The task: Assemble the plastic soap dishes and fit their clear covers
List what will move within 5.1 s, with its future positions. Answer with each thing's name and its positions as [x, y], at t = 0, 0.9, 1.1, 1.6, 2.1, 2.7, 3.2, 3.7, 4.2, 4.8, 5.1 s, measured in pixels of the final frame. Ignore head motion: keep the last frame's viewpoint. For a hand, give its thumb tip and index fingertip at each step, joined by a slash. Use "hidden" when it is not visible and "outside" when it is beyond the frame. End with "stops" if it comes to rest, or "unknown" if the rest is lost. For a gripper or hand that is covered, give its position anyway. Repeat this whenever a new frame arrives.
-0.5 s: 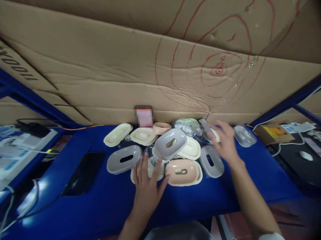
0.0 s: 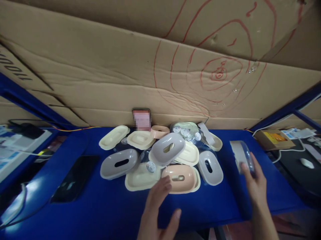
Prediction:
gray slotted soap dish insert: [168, 149] [168, 149] [168, 149] [168, 149] [168, 149] [168, 149] [168, 149] [168, 149] [168, 149] [194, 172] [206, 187]
gray slotted soap dish insert: [211, 167] [211, 167] [211, 167] [211, 167] [211, 167] [210, 164] [218, 161] stops
gray slotted soap dish insert: [241, 157] [148, 194] [145, 189] [139, 179] [174, 127] [171, 126] stops
clear plastic cover: [246, 156] [156, 175] [177, 130] hidden hidden hidden hidden hidden hidden hidden hidden
cream soap dish base: [234, 157] [144, 213] [141, 206] [135, 198] [121, 158] [118, 163] stops
pink slotted soap dish insert: [179, 179] [179, 179] [179, 179] [179, 179] [179, 179] [179, 179] [182, 188] [183, 194] [176, 200] [173, 209] [168, 213]
cream soap dish base: [194, 183] [194, 183] [194, 183] [194, 183] [194, 183] [194, 183] [197, 194] [189, 213] [177, 213] [174, 222] [169, 227]
left hand: [176, 201]/[171, 181] [144, 207]/[122, 182] [142, 202]/[119, 183] [142, 198]/[117, 171] [124, 166]/[98, 155] [134, 178]/[123, 162] [178, 208]/[189, 200] [185, 219]/[192, 208] [171, 222]/[178, 213] [166, 232]/[172, 227] [162, 237]/[167, 231]
right hand: [242, 164]/[250, 153] [170, 185]/[168, 157] [177, 134]/[178, 122] [148, 210]/[135, 195] [179, 131]/[175, 127] [199, 180]/[200, 163] [216, 189]/[210, 178] [194, 215]/[191, 197] [191, 222]/[179, 212] [197, 191]/[192, 182] [218, 208]/[209, 199]

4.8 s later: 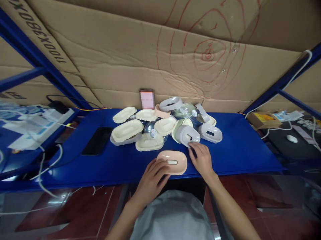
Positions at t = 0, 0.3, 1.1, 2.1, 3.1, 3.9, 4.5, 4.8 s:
gray slotted soap dish insert: [189, 136] [198, 147] [203, 149] [203, 149] [203, 149] [203, 149] [203, 148] [191, 157]
pink slotted soap dish insert: [172, 162] [168, 164] [154, 168] [157, 163] [160, 164] [206, 152] [234, 143] [234, 143]
clear cover with sticker: [152, 131] [152, 131] [154, 132] [159, 161] [161, 162] [208, 152] [235, 141] [235, 141]
cream soap dish base: [149, 142] [149, 142] [149, 142] [149, 142] [149, 142] [149, 142] [149, 142] [169, 162]
left hand: [167, 174]/[171, 171] [163, 176]/[167, 173] [150, 181]/[154, 176] [152, 175]/[150, 157] [155, 178]/[152, 157] [162, 179]/[164, 162] [160, 159]/[163, 148] [162, 175]/[173, 167]
right hand: [191, 149]/[187, 143] [207, 161]/[200, 155] [154, 142]/[155, 128] [165, 177]/[154, 169] [166, 177]/[158, 162] [208, 165]/[218, 151] [212, 157]/[213, 145] [192, 169]/[188, 160]

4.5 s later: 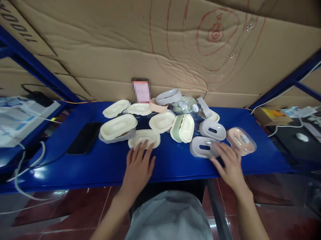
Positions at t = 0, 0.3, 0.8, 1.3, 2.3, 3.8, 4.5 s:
gray slotted soap dish insert: [205, 147] [191, 157] [163, 162] [165, 156] [174, 166] [189, 162] [227, 116]
cream soap dish base: [144, 139] [166, 162] [164, 169] [166, 162] [176, 175] hidden hidden
clear cover with sticker: hidden hidden hidden hidden [203, 152] [193, 159] [228, 115]
left hand: [156, 158]/[159, 147] [158, 177]/[171, 168] [152, 173]/[158, 159] [159, 173]/[162, 165] [169, 180]/[171, 176] [168, 181]/[168, 159] [187, 148]/[190, 140]
right hand: [215, 157]/[216, 144] [192, 170]/[188, 161] [166, 180]/[160, 167] [202, 143]/[197, 136] [204, 164]/[201, 150] [199, 171]/[200, 160] [218, 127]/[219, 120]

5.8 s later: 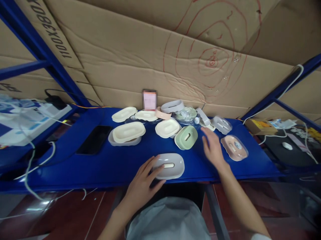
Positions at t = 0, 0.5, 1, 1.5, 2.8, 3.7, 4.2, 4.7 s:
gray slotted soap dish insert: [169, 165] [169, 164] [175, 163] [171, 166] [215, 149] [249, 146] stops
clear plastic cover: hidden hidden [198, 153] [171, 165] [216, 151] [251, 145] stops
green slotted soap dish insert: [187, 137] [187, 137] [187, 137] [187, 137] [187, 137] [207, 154] [170, 161] [172, 161]
cream soap dish base: [178, 141] [178, 141] [178, 141] [178, 141] [178, 141] [173, 161] [173, 165] [172, 169]
left hand: [161, 178]/[165, 167] [161, 177]/[165, 166] [166, 177]/[168, 160] [163, 178]/[163, 154] [172, 179]/[176, 161] [165, 173]/[165, 173] [165, 176]/[170, 161] [165, 176]/[170, 164]
right hand: [201, 139]/[197, 130] [187, 123]/[193, 108] [194, 162]/[196, 135] [166, 182]/[162, 162] [212, 165]/[228, 148] [207, 167]/[204, 158] [168, 179]/[163, 170] [179, 112]/[187, 101]

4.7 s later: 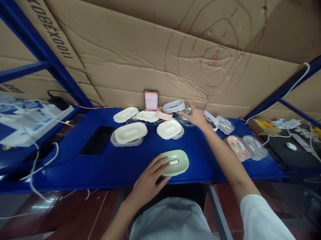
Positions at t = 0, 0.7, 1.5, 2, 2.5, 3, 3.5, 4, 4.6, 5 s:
green slotted soap dish insert: [174, 162] [175, 167] [176, 166] [253, 143] stops
cream soap dish base: [169, 129] [169, 129] [169, 129] [169, 129] [169, 129] [169, 129] [166, 131] [187, 128] [183, 134] [184, 134]
gray slotted soap dish insert: [180, 134] [180, 134] [180, 134] [180, 134] [180, 134] [176, 132] [172, 130] [168, 128] [150, 149] [172, 143]
clear cover with sticker: [186, 115] [176, 164] [178, 164] [255, 142] [257, 142] stops
clear cover with sticker: hidden [196, 142] [196, 142] [196, 142] [196, 142] [179, 154] [181, 151] [181, 151] [181, 156] [199, 153]
left hand: [168, 176]/[172, 165] [165, 179]/[164, 154] [166, 177]/[168, 157] [166, 173]/[169, 161] [166, 172]/[170, 164] [166, 170]/[170, 157] [168, 171]/[171, 161] [167, 146]/[169, 137] [146, 163]/[143, 158] [167, 155]/[165, 149]
right hand: [181, 112]/[189, 101] [183, 176]/[177, 161] [184, 181]/[179, 166] [250, 149]/[259, 141] [230, 151]/[236, 141] [195, 163]/[186, 155] [174, 140]/[170, 132] [185, 134]/[183, 130] [178, 151]/[176, 143] [196, 161]/[192, 150]

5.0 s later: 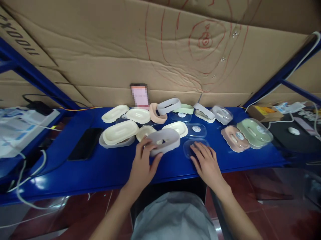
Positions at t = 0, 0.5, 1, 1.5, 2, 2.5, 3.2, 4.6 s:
cream soap dish base: [176, 129] [178, 147] [167, 167] [165, 168] [166, 169] hidden hidden hidden
gray slotted soap dish insert: [162, 141] [163, 146] [166, 158] [165, 158] [165, 161] [164, 165] [168, 164] [169, 169]
clear cover with sticker: [196, 148] [206, 147] [206, 147] [206, 147] [207, 148] [165, 162] [169, 162] [170, 166]
left hand: [158, 154]/[156, 148] [159, 160]/[155, 157] [162, 174]/[163, 165] [159, 172]/[162, 164] [159, 175]/[161, 164] [161, 177]/[156, 156] [161, 176]/[162, 158] [162, 180]/[161, 160]
right hand: [192, 157]/[187, 146] [178, 161]/[171, 154] [177, 172]/[171, 161] [178, 168]/[172, 157] [204, 155]/[206, 141] [166, 178]/[160, 161] [171, 178]/[167, 161] [180, 176]/[174, 153]

